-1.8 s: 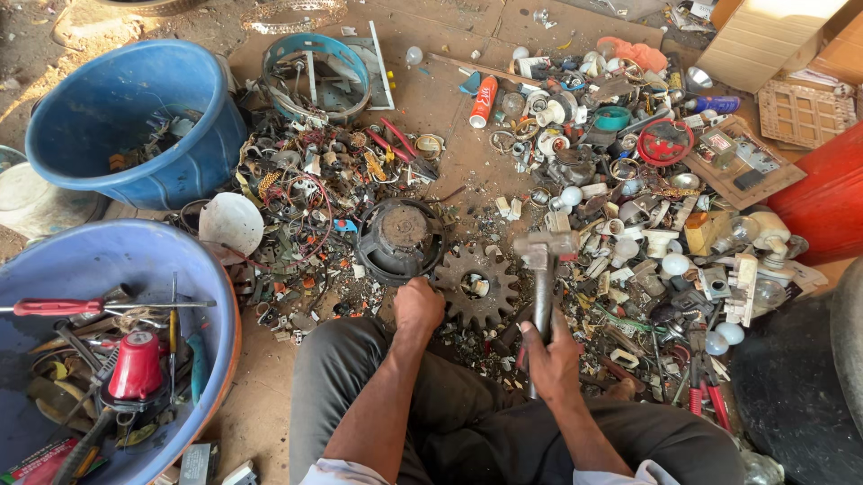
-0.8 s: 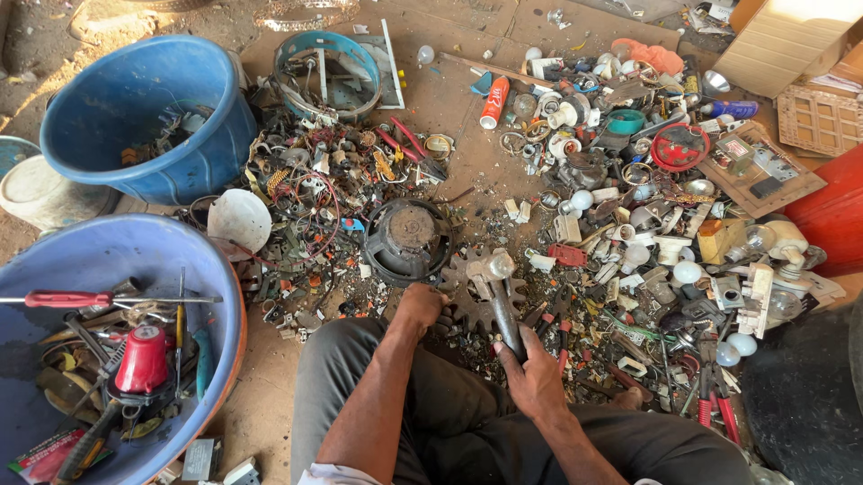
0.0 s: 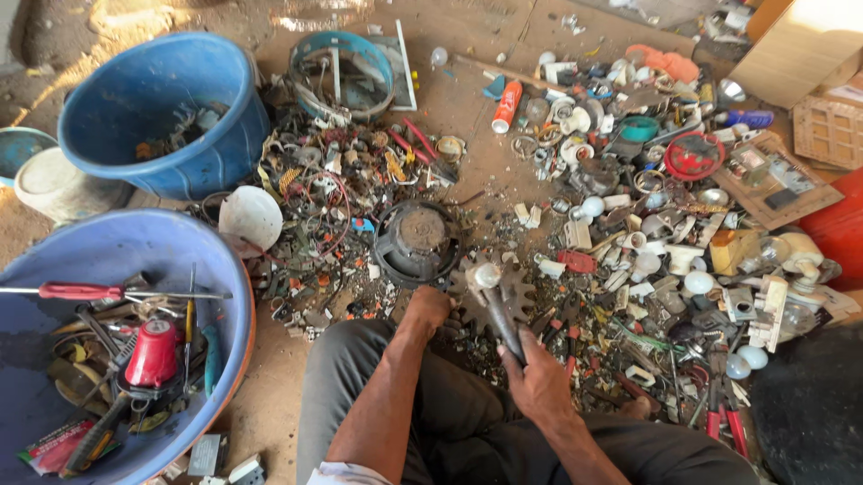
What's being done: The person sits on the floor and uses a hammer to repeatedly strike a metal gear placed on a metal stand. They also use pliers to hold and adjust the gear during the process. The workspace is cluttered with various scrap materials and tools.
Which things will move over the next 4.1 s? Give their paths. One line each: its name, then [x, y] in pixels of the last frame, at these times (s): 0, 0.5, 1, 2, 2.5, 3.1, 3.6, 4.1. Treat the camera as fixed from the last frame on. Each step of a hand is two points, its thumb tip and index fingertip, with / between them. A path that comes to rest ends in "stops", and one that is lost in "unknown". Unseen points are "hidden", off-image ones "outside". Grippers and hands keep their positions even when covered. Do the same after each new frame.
metal hammer: [498, 310] [501, 309] [497, 308] [503, 306] [521, 309] [516, 309] [513, 312] [487, 323]
small metal scrap piece: [454, 304] [454, 304] hidden hidden [462, 265] [457, 279] [447, 295] [449, 295]
left hand: [453, 302]/[452, 312] [444, 308]/[440, 311] [446, 304]/[443, 307] [450, 299]/[433, 298] [459, 279]/[465, 278] [451, 301]/[458, 288] [443, 311]/[446, 304] [447, 301]/[452, 295]
right hand: [499, 349]/[511, 327] [500, 346]/[517, 318] [500, 350]/[515, 324] [502, 344]/[516, 327] [514, 337]/[515, 332] [510, 338]/[510, 330] [505, 345]/[517, 327] [495, 362]/[514, 335]

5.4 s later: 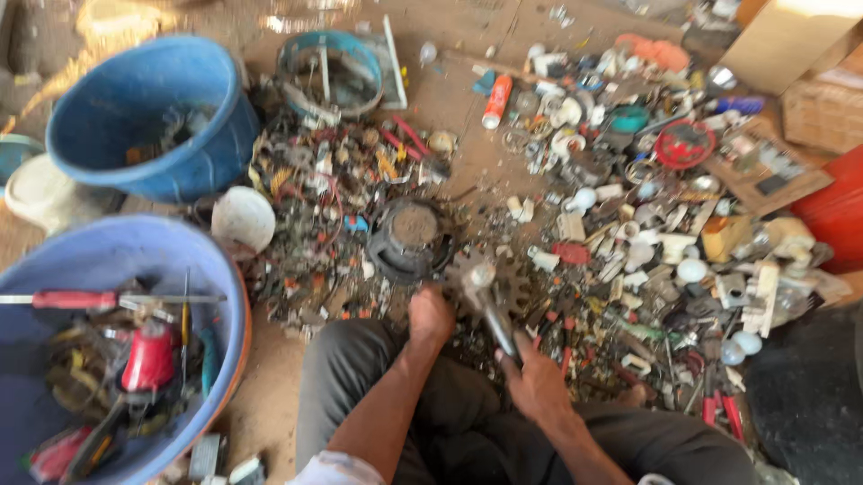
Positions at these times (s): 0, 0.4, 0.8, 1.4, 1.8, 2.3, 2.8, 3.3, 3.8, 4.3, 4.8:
metal hammer: [492, 313] [498, 311] [487, 313] [484, 308] [486, 309] [494, 309] [504, 301] [507, 307] [506, 307] [509, 306] [501, 296]
left hand: [446, 303]/[439, 301] [447, 300]/[449, 290] [442, 297]/[448, 298] [458, 294]/[454, 293] [450, 293]/[451, 288] [449, 296]/[453, 290] [447, 299]/[447, 296] [445, 300]/[442, 302] [450, 287]/[443, 288] [442, 286]/[445, 276] [450, 291]/[448, 283]

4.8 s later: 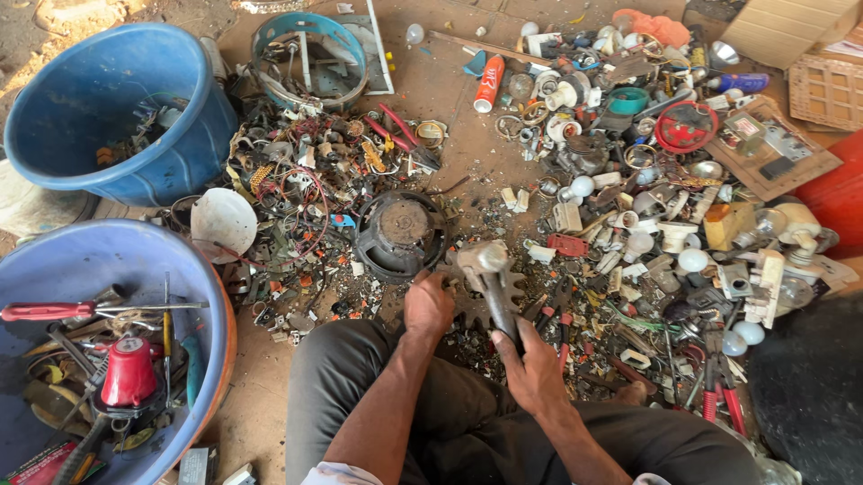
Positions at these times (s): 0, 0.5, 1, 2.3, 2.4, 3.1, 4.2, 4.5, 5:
metal hammer: [496, 299] [516, 305] [498, 296] [495, 290] [502, 301] [513, 293] [489, 297] [501, 295] [481, 301]
left hand: [443, 291]/[442, 283] [451, 291]/[446, 281] [439, 279]/[443, 279] [411, 265]/[410, 268] [443, 273]/[433, 275] [443, 284]/[443, 276] [441, 286]/[444, 287] [447, 289]/[444, 284] [450, 286]/[450, 272]
right hand: [499, 339]/[506, 322] [510, 346]/[520, 331] [498, 336]/[502, 333] [499, 333]/[509, 336] [505, 323]/[510, 329] [507, 332]/[508, 324] [485, 321]/[496, 313] [497, 322]/[506, 315] [483, 326]/[494, 330]

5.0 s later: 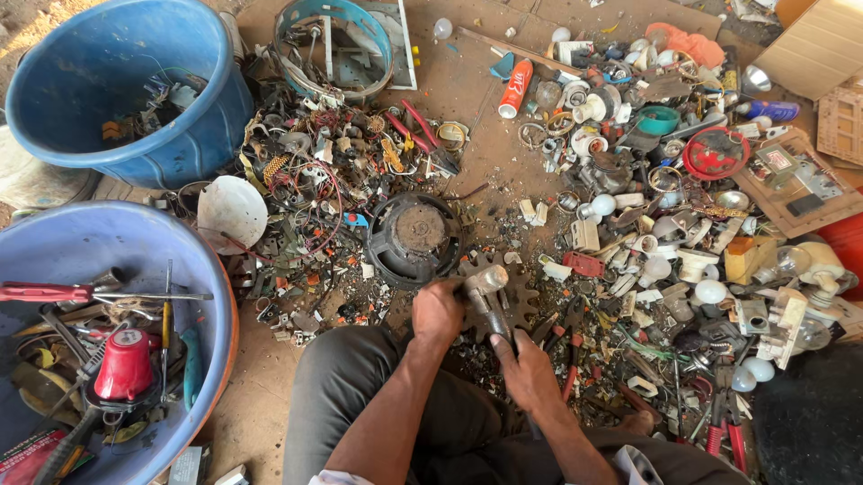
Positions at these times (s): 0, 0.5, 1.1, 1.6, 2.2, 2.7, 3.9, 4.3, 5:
metal hammer: [495, 314] [492, 313] [510, 310] [512, 313] [547, 314] [534, 325] [493, 312] [514, 318] [523, 309]
left hand: [464, 296]/[465, 281] [459, 299]/[466, 291] [459, 297]/[458, 291] [457, 299]/[455, 298] [455, 300]/[459, 291] stops
right hand: [496, 340]/[505, 343] [498, 344]/[510, 347] [509, 337]/[521, 331] [511, 345]/[518, 334] [538, 341]/[535, 344] [535, 343]/[521, 362] [489, 341]/[507, 337] [505, 343]/[522, 331] [518, 347]/[531, 340]

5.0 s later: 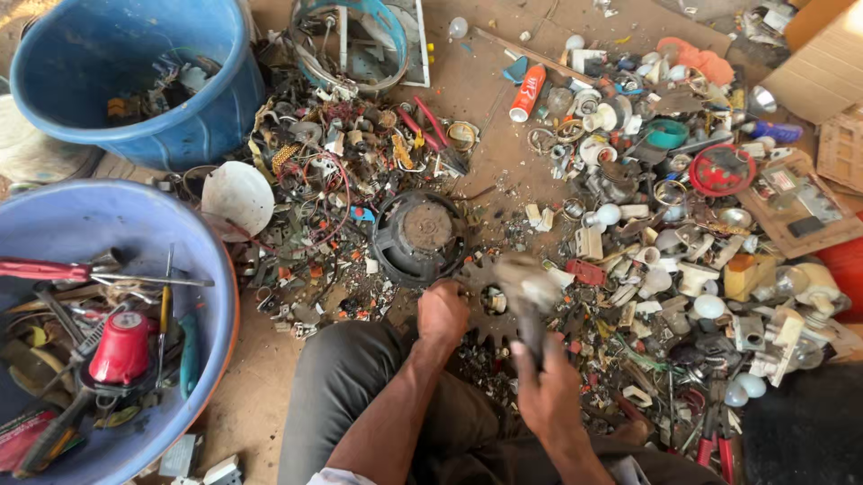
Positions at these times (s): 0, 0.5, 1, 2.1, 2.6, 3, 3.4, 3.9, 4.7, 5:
metal hammer: [527, 314] [540, 314] [551, 326] [530, 319] [510, 326] [673, 385] [512, 315] [491, 312] [529, 385] [528, 381]
left hand: [461, 298]/[461, 290] [465, 297]/[465, 288] [464, 301]/[466, 287] [462, 295]/[462, 300] [460, 285]/[457, 289] [410, 265]/[415, 270] [417, 266]/[430, 281] [418, 269]/[437, 278] [463, 283]/[462, 278] [458, 292]/[460, 283]
right hand: [521, 352]/[534, 345] [527, 347]/[538, 334] [535, 362]/[538, 344] [522, 346]/[519, 352] [500, 348]/[507, 353] [566, 362]/[556, 347] [508, 335]/[509, 349] [491, 336]/[503, 339] [528, 392]/[516, 412] [529, 384]/[521, 406]

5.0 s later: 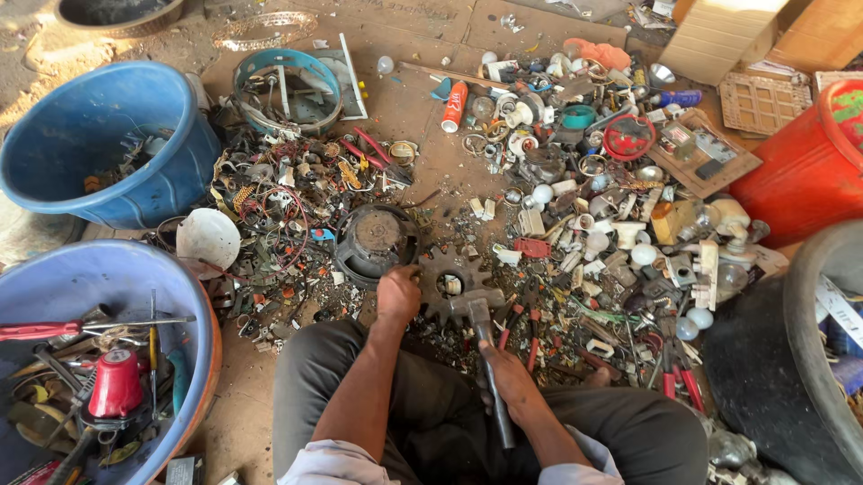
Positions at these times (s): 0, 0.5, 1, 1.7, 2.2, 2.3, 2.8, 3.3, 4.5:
metal hammer: [484, 339] [483, 343] [478, 338] [481, 338] [484, 336] [483, 337] [483, 339] [484, 339] [464, 298]
small metal scrap piece: [417, 273] [415, 285] [413, 283] [421, 288] [427, 291] [433, 295] [423, 290] [432, 288] hidden
left hand: [415, 280]/[417, 272] [422, 292]/[415, 282] [415, 280]/[410, 280] [402, 289]/[393, 288] [429, 291]/[428, 285] [433, 296]/[436, 290] [423, 299]/[425, 291] [435, 286]/[433, 279] [432, 295]/[426, 287]
right hand: [484, 341]/[482, 364] [484, 343]/[476, 358] [482, 340]/[473, 355] [484, 336]/[474, 354] [483, 335]/[475, 355] [484, 335]/[476, 356] [486, 335]/[475, 352] [481, 335]/[475, 351] [461, 319]/[479, 313]

